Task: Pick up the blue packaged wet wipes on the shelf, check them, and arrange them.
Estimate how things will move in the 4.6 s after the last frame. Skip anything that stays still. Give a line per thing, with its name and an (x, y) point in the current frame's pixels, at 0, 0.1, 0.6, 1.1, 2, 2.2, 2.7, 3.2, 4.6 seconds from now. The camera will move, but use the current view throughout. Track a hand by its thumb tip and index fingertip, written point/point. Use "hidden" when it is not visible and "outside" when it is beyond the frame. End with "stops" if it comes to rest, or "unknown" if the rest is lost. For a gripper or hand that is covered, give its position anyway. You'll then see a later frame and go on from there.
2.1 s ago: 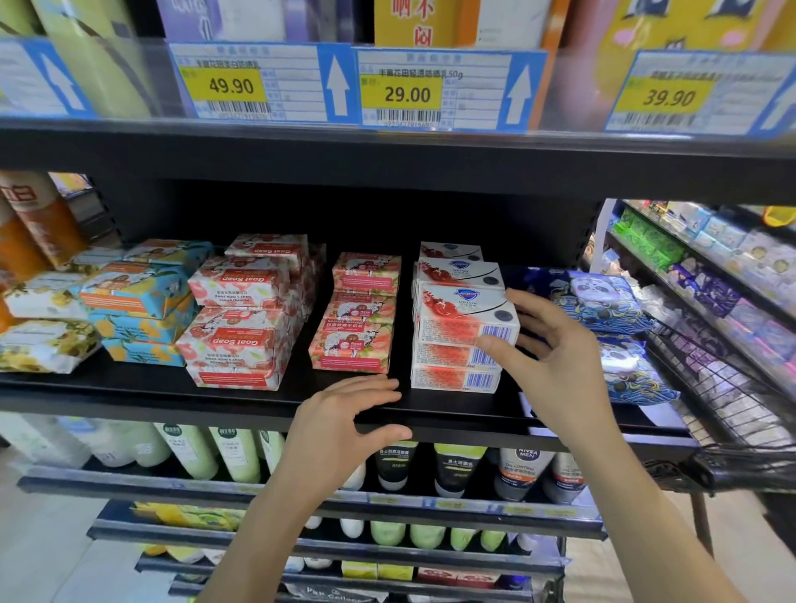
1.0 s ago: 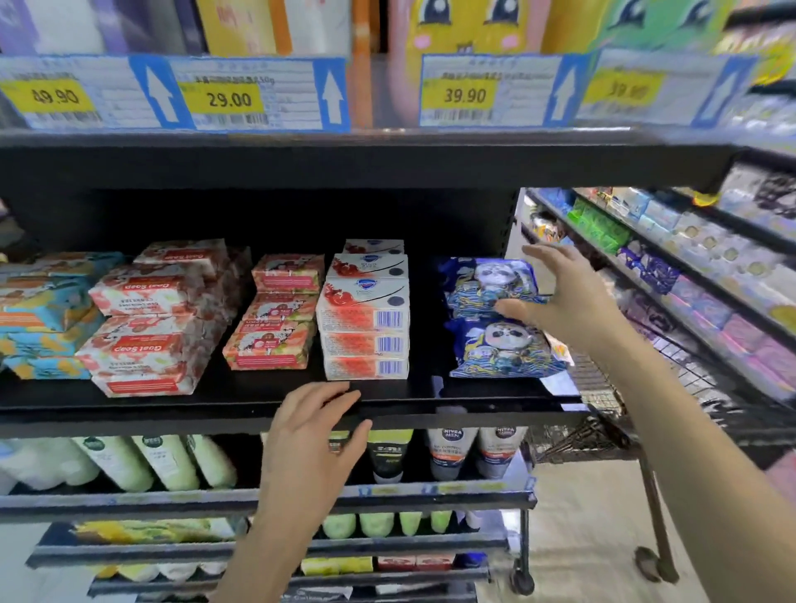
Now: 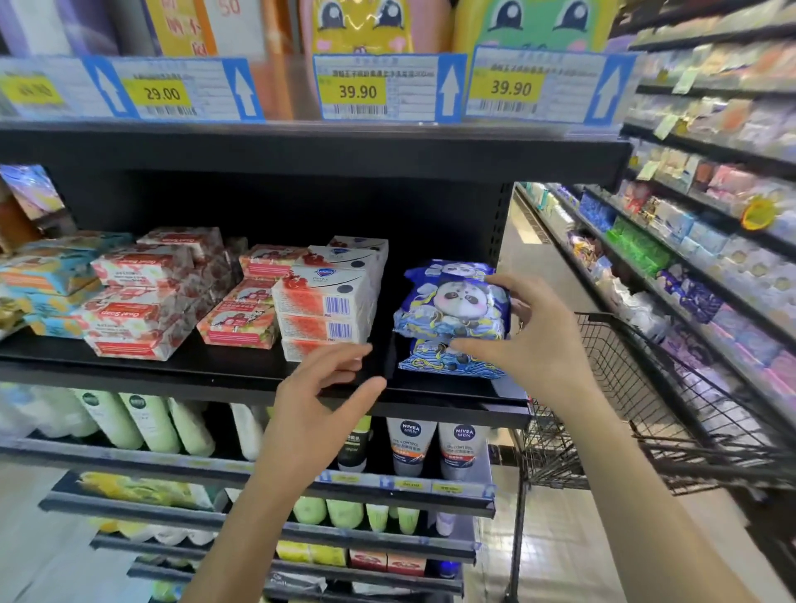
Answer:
blue panda wet wipes pack: (454, 308) (451, 330) (465, 371) (484, 379) (497, 366) (507, 371) (501, 381) (488, 373) (496, 358)
left hand: (378, 384)/(373, 347) (392, 367)/(383, 327) (445, 374)/(433, 347) (464, 386)/(448, 344) (477, 361)/(470, 353) (488, 374)/(470, 348) (438, 342)/(471, 355) (464, 386)/(459, 350) (480, 354)/(453, 341)
right hand: (451, 347)/(482, 282) (453, 369)/(483, 297) (468, 413)/(499, 316) (502, 382)/(497, 355) (520, 392)/(526, 339) (524, 371)/(514, 346) (519, 411)/(533, 330) (525, 389)/(544, 313) (523, 366)/(548, 308)

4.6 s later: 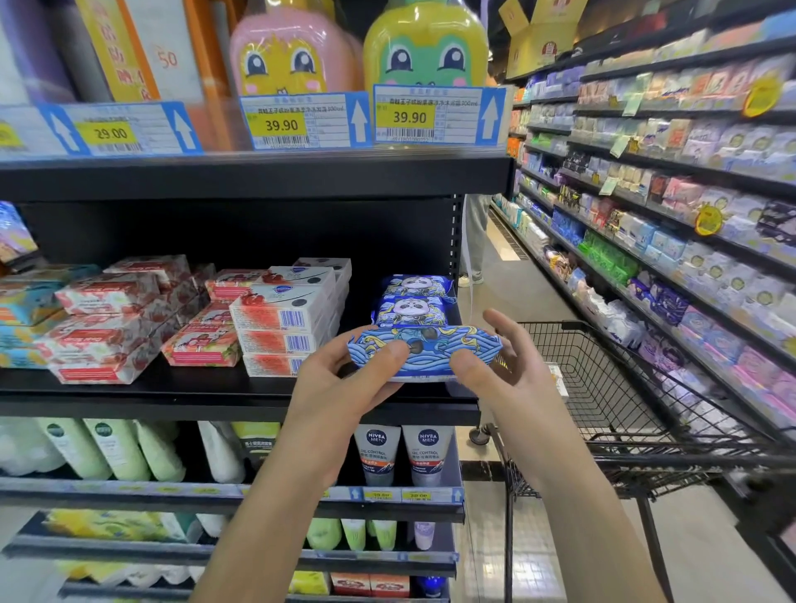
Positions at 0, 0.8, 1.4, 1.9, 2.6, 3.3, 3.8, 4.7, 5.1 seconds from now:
blue panda wet wipes pack: (424, 351) (422, 359) (397, 355) (350, 301) (285, 257) stops
blue panda wet wipes pack: hidden hidden hidden (370, 348) (370, 348) (370, 348) (369, 351) (212, 395) (212, 406)
left hand: (411, 348)/(395, 341) (381, 346)/(405, 354) (379, 365)/(367, 330) (328, 360)/(322, 333) (329, 411)/(334, 380) (330, 411)/(334, 381) (324, 403)/(331, 376) (269, 391)/(276, 369) (267, 397)/(272, 368)
right hand: (446, 356)/(477, 305) (429, 397)/(461, 317) (405, 401)/(421, 298) (355, 344)/(374, 269) (295, 268)/(308, 251) (392, 364)/(425, 310) (397, 387)/(420, 329) (297, 403)/(315, 369) (303, 411)/(314, 383)

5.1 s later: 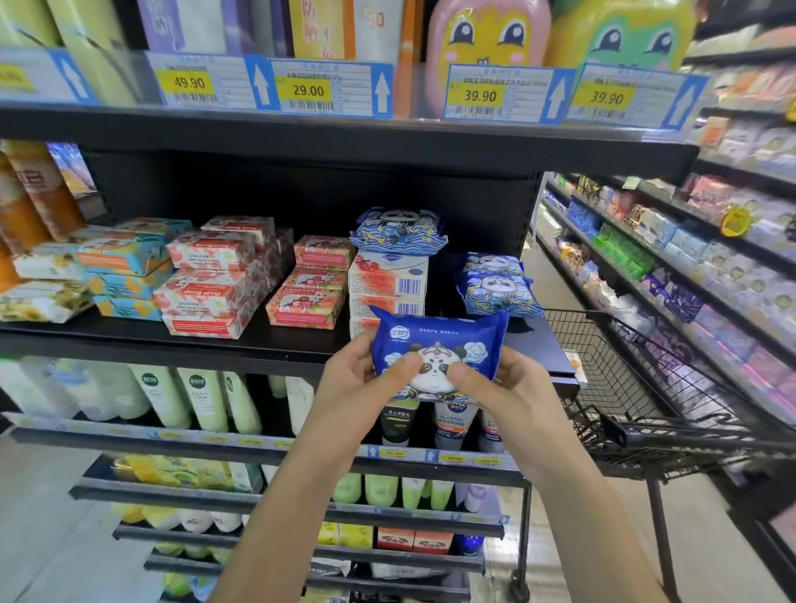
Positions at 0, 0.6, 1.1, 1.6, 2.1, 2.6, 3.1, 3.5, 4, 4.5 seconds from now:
blue panda wet wipes pack: (437, 357) (444, 362) (446, 366) (444, 366) (443, 366) (452, 363) (452, 352) (459, 358) (459, 357) (443, 357)
left hand: (418, 357)/(415, 331) (430, 365)/(426, 351) (439, 379)/(405, 326) (412, 355)/(426, 357) (419, 370)/(415, 343) (425, 362)/(423, 341) (425, 353)/(422, 340) (435, 371)/(417, 315) (418, 358)/(431, 345) (416, 368)/(410, 336)
right hand: (453, 372)/(449, 348) (450, 400)/(472, 336) (461, 373)/(470, 342) (451, 387)/(491, 318) (467, 358)/(464, 341) (467, 377)/(475, 341) (465, 374)/(485, 318) (473, 360)/(483, 324) (462, 389)/(503, 307) (443, 397)/(471, 308)

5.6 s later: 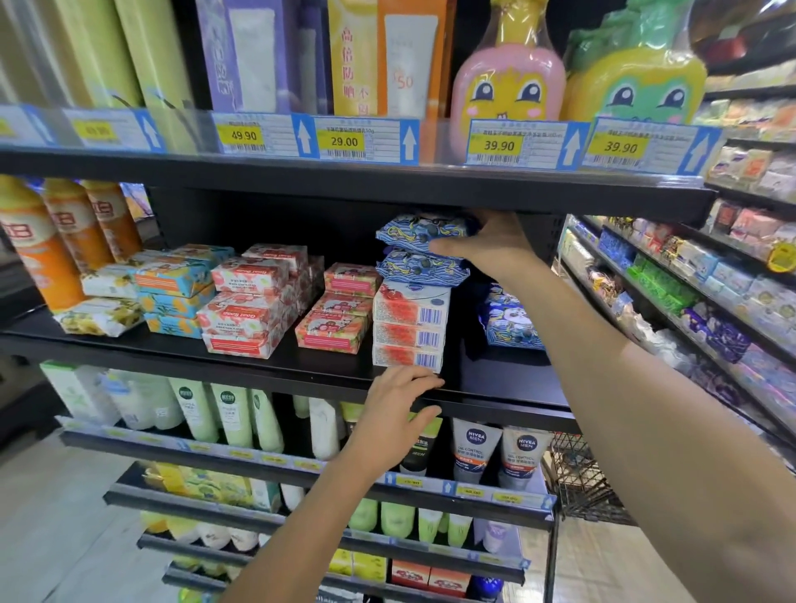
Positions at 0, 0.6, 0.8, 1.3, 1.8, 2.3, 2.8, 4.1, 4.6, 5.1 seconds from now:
blue panda wet wipes pack: (512, 324) (512, 324) (512, 324) (512, 328) (512, 369) (492, 402) (488, 410) (495, 407) (485, 410) (483, 414)
left hand: (438, 403)/(442, 376) (437, 401)/(442, 374) (438, 402)/(442, 375) (438, 403)/(442, 375) (454, 381)/(445, 350) (467, 397)/(466, 380) (464, 408)/(456, 380) (464, 398)/(440, 373) (451, 391)/(468, 393) (461, 413)/(464, 383)
right hand: (428, 247)/(443, 217) (462, 243)/(477, 222) (506, 303)/(528, 280) (503, 354)/(531, 322) (499, 412)/(534, 353) (482, 434)/(532, 347) (498, 417)/(496, 396) (504, 414)/(520, 375) (499, 434)/(529, 359) (506, 414)/(500, 392)

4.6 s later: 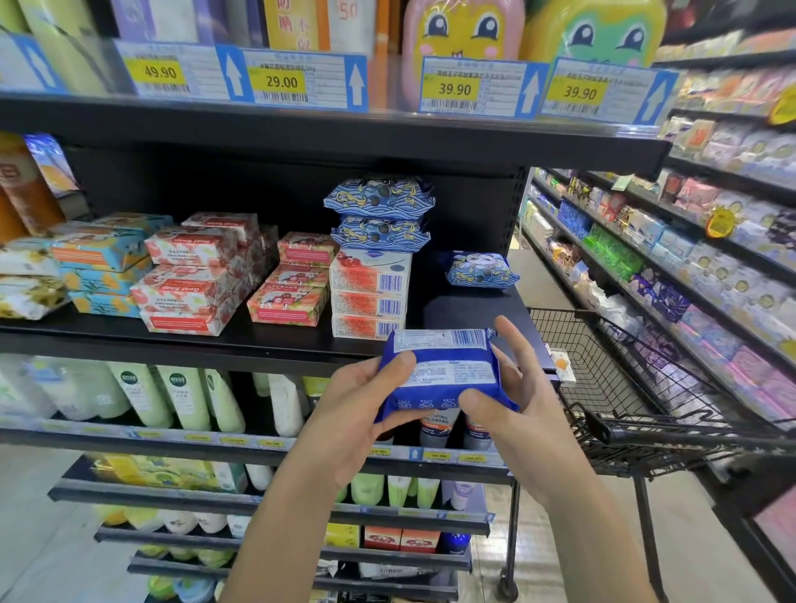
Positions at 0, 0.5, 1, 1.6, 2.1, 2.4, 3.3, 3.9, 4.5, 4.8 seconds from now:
blue panda wet wipes pack: (444, 372) (442, 377) (457, 374) (459, 372) (462, 371) (453, 370) (482, 324) (469, 313) (481, 305) (481, 305)
left hand: (412, 357)/(430, 358) (422, 378)/(425, 349) (411, 364)/(425, 373) (440, 374)/(421, 348) (418, 344)/(411, 340) (421, 365)/(428, 352) (430, 372)/(420, 332) (430, 376)/(421, 339) stops
right hand: (460, 396)/(490, 322) (467, 377)/(462, 356) (467, 402)/(479, 354) (477, 378)/(488, 341) (473, 399)/(496, 339) (465, 404)/(494, 335) (471, 352)/(488, 295) (456, 336)/(465, 290) (481, 282)/(503, 248) (471, 286)/(495, 256)

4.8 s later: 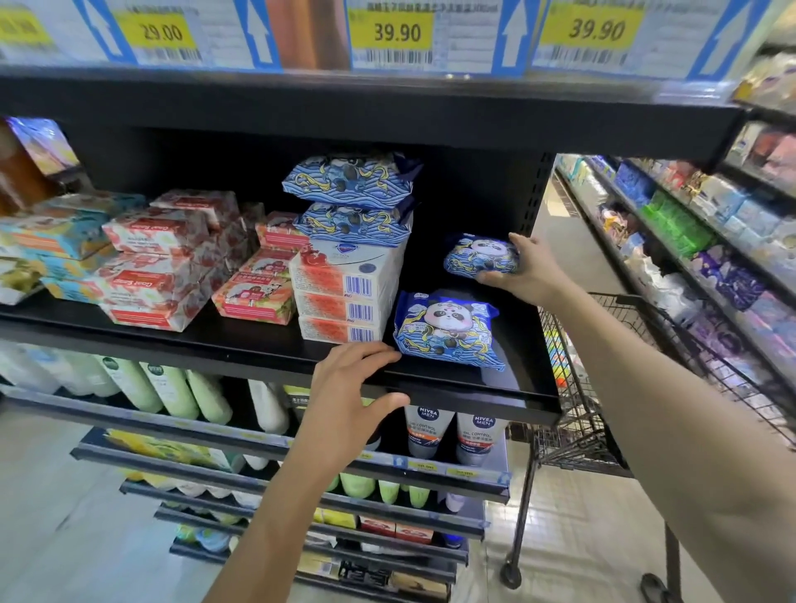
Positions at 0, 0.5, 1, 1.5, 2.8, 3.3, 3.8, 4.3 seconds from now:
blue panda wet wipes pack: (483, 256) (505, 261) (461, 357) (486, 381) (529, 413) (527, 419) (515, 416) (510, 420)
left hand: (406, 393)/(401, 350) (406, 393)/(400, 350) (407, 351)/(430, 350) (458, 392)/(458, 358) (521, 414)/(488, 355) (474, 397)/(490, 384) (476, 423)/(480, 362) (463, 381)/(479, 384)
right hand: (475, 281)/(511, 243) (488, 291)/(525, 258) (460, 407)/(494, 313) (499, 389)/(498, 363) (553, 421)/(545, 378) (553, 472)/(585, 349) (563, 425)/(537, 383) (521, 464)/(537, 392)

